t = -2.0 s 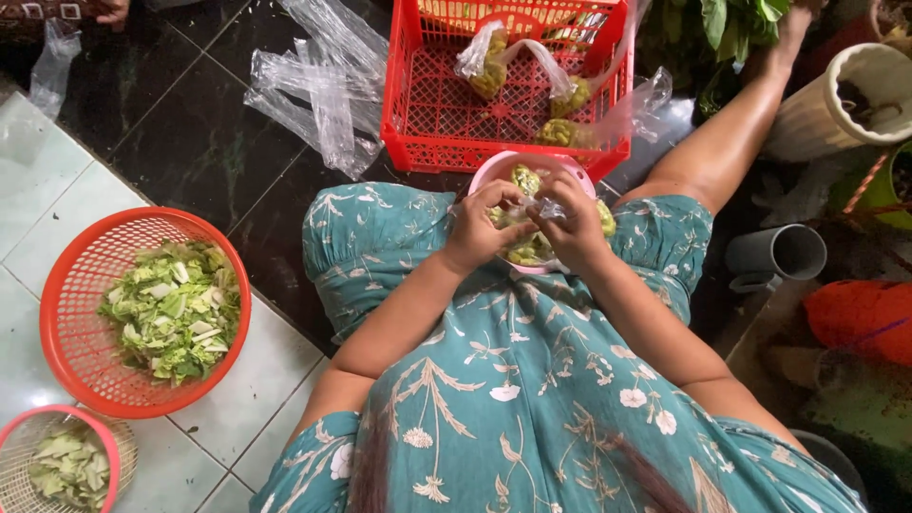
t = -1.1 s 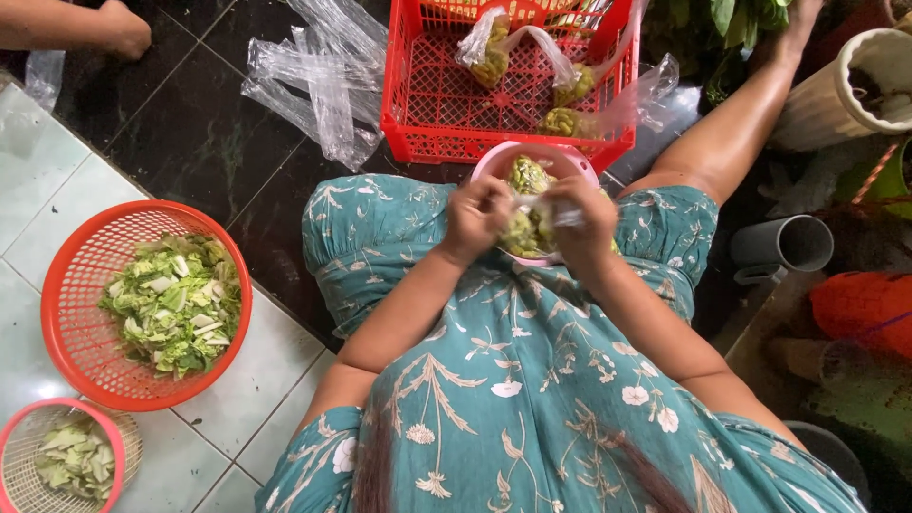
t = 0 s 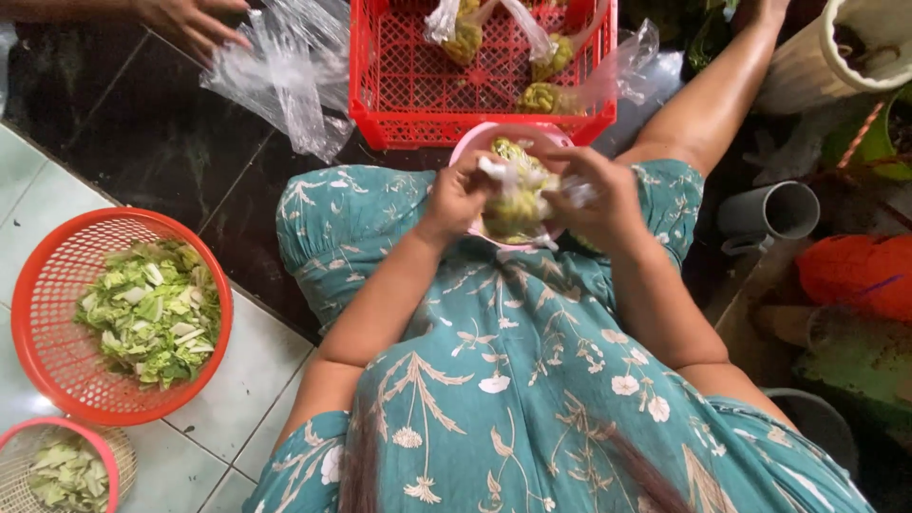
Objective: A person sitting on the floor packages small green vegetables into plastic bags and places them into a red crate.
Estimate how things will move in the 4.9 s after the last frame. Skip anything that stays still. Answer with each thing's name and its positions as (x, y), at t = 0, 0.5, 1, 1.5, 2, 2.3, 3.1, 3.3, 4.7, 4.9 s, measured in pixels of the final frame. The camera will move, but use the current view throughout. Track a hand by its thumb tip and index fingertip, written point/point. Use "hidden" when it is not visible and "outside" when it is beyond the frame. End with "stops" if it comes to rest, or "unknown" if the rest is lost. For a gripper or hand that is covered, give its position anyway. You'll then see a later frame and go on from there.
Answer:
bunch of plastic bags of green chilies: (549, 200) (559, 202) (551, 210) (694, 230) (570, 212) (543, 200) (685, 210) (689, 216) (579, 208) (582, 206)
left hand: (502, 185)/(504, 168) (519, 211)/(512, 195) (497, 192)/(493, 198) (533, 184)/(539, 171) (518, 166)/(521, 148) (525, 189)/(520, 182) (490, 203)/(492, 188) (519, 244)/(523, 212) (534, 224)/(526, 206) (528, 222)/(516, 219)
right hand: (540, 194)/(545, 153) (535, 210)/(521, 202) (548, 208)/(551, 212) (835, 208)/(819, 200) (582, 209)/(594, 148) (526, 201)/(525, 190) (891, 202)/(874, 178) (782, 173)/(811, 161) (532, 217)/(537, 221) (529, 223)/(540, 228)

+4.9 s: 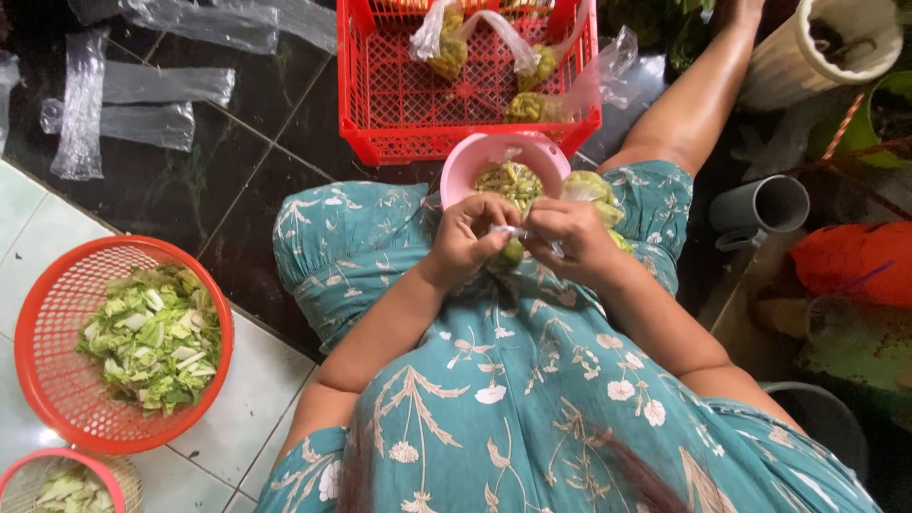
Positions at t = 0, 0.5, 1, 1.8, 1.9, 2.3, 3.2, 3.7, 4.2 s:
bunch of plastic bags of green chilies: (570, 218) (563, 239) (704, 230) (563, 231) (563, 228) (558, 232) (548, 230) (687, 216) (662, 222)
left hand: (519, 235)/(507, 233) (505, 230)/(503, 226) (511, 204)/(522, 180) (531, 215)/(524, 212) (534, 223)/(523, 218) (543, 223)/(532, 184) (503, 229)/(494, 221) (499, 213)/(504, 186) (498, 200)/(487, 190)
right hand: (520, 236)/(531, 241) (580, 240)/(572, 213) (866, 194)/(852, 195) (540, 237)/(554, 183) (528, 231)/(538, 190) (533, 217)/(531, 210) (540, 206)/(537, 201) (852, 176)/(849, 171) (745, 194)/(758, 177)

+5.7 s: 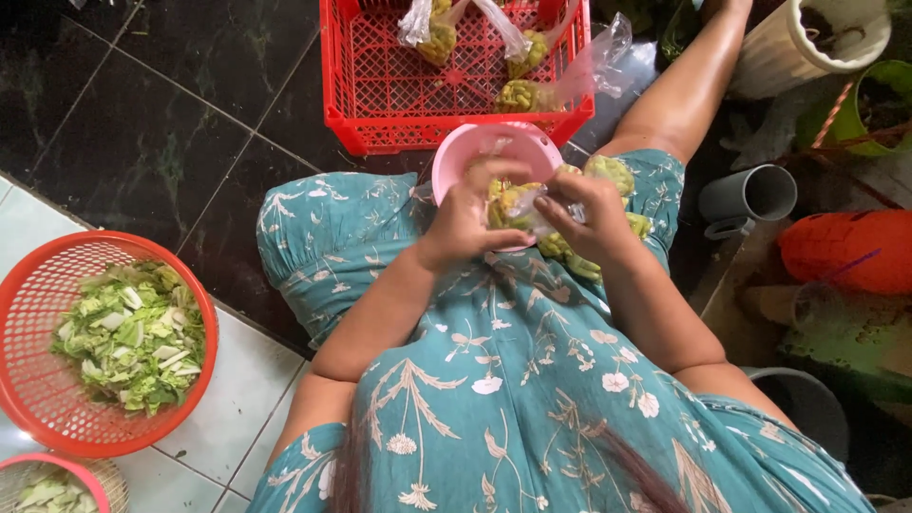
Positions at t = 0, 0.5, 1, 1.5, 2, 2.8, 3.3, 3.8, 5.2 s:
bunch of plastic bags of green chilies: (570, 217) (568, 225) (566, 220) (582, 210) (618, 222) (558, 222) (566, 223) (571, 214) (640, 224)
left hand: (534, 239)/(521, 168) (511, 211)/(508, 213) (517, 210)/(516, 203) (515, 222)/(514, 211) (510, 186)/(495, 167) (516, 217)/(522, 195) (525, 221)/(502, 198) (520, 217)/(524, 196) (509, 206)/(511, 179)
right hand: (534, 206)/(538, 200) (538, 210)/(545, 210) (520, 226)/(521, 173) (528, 219)/(533, 220) (721, 217)/(723, 218) (551, 198)/(553, 153) (540, 206)/(539, 174) (525, 213)/(524, 181) (753, 194)/(787, 184)

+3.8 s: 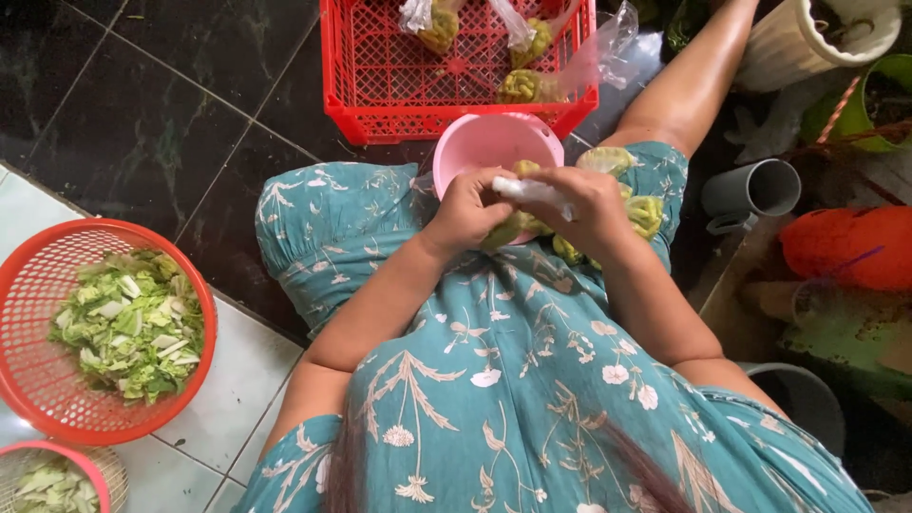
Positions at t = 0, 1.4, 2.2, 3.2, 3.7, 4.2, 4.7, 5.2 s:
bunch of plastic bags of green chilies: (570, 207) (642, 217) (538, 225) (554, 218) (570, 195) (447, 11) (432, 54) (432, 54)
left hand: (519, 209)/(523, 188) (508, 199)/(509, 172) (490, 199)/(513, 176) (515, 200)/(514, 197) (483, 170)/(478, 174) (421, 154)/(421, 155) (440, 180)/(437, 151) (430, 182)/(427, 152)
right hand: (524, 205)/(523, 173) (754, 187)/(788, 176) (526, 195)/(533, 181) (529, 211)/(535, 200) (694, 135)/(703, 98) outside (486, 37)/outside (542, 51)/(557, 21)

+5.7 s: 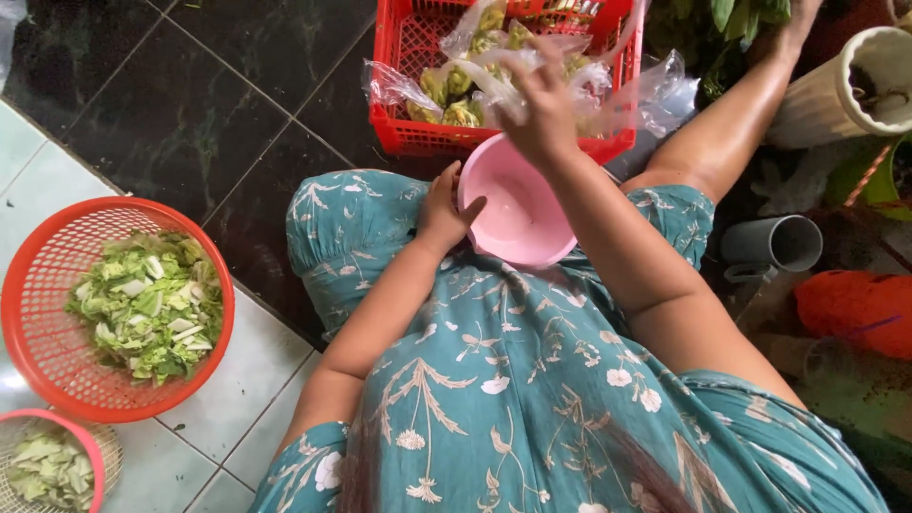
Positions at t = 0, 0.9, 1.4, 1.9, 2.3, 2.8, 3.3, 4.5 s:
pair of clear plastic chili bags: hidden (461, 90) (448, 154) (479, 162) (484, 175) (502, 177) (506, 167) (537, 172)
left hand: (483, 203)/(457, 164) (410, 119)/(411, 116) (370, 149)/(414, 100) (507, 188)/(450, 139) (495, 186)/(455, 144) (493, 184)/(448, 146) (457, 170)/(454, 144) (479, 183)/(483, 147)
right hand: (502, 101)/(498, 58) (466, 47)/(471, 46) (557, 216)/(569, 217) (494, 216)/(491, 164) (496, 216)/(491, 205) (525, 171)/(523, 173) (532, 140)/(547, 141) (566, 149)/(570, 146)

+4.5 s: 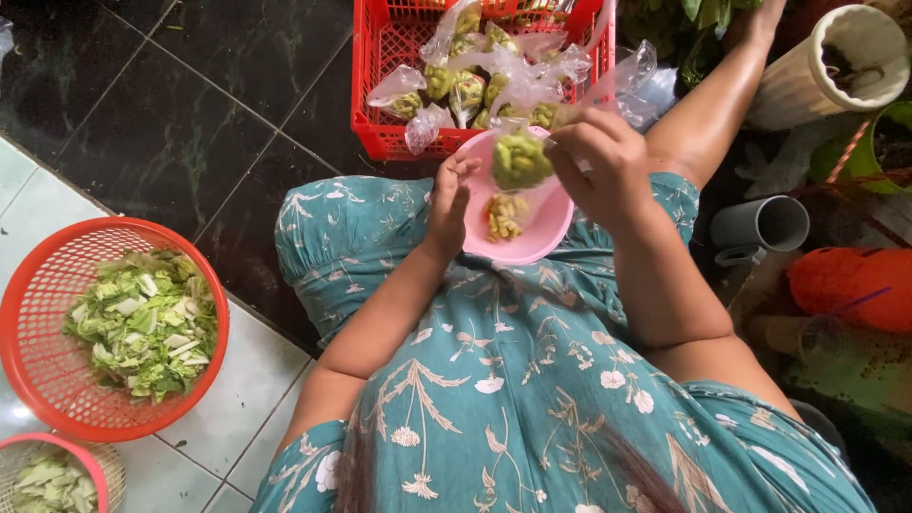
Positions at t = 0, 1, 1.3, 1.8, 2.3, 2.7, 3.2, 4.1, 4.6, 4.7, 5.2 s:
pair of clear plastic chili bags: (516, 168) (527, 157) (528, 157) (474, 184) (194, 152) (225, 83) stops
pair of clear plastic chili bags: hidden hidden hidden hidden (404, 103) (399, 112) (406, 115) (490, 195) (489, 185) (494, 189) (477, 195)
left hand: (464, 185)/(467, 150) (458, 180)/(470, 164) (457, 184)/(467, 164) (467, 177)/(430, 138) (169, 162)/(196, 156) (221, 146)/(240, 136) (361, 151)/(429, 131) (497, 217)/(480, 152) (477, 202)/(477, 162) (470, 200)/(472, 166) (479, 205)/(480, 181)
right hand: (545, 146)/(549, 142) (559, 134)/(563, 134) (590, 130)/(592, 127) (522, 238)/(515, 146) (528, 127)/(522, 95) (425, 131)/(373, 93) (458, 128)/(442, 112) (491, 165)/(486, 159) (517, 159)/(523, 161) (531, 148)/(528, 150) (498, 199)/(500, 197)

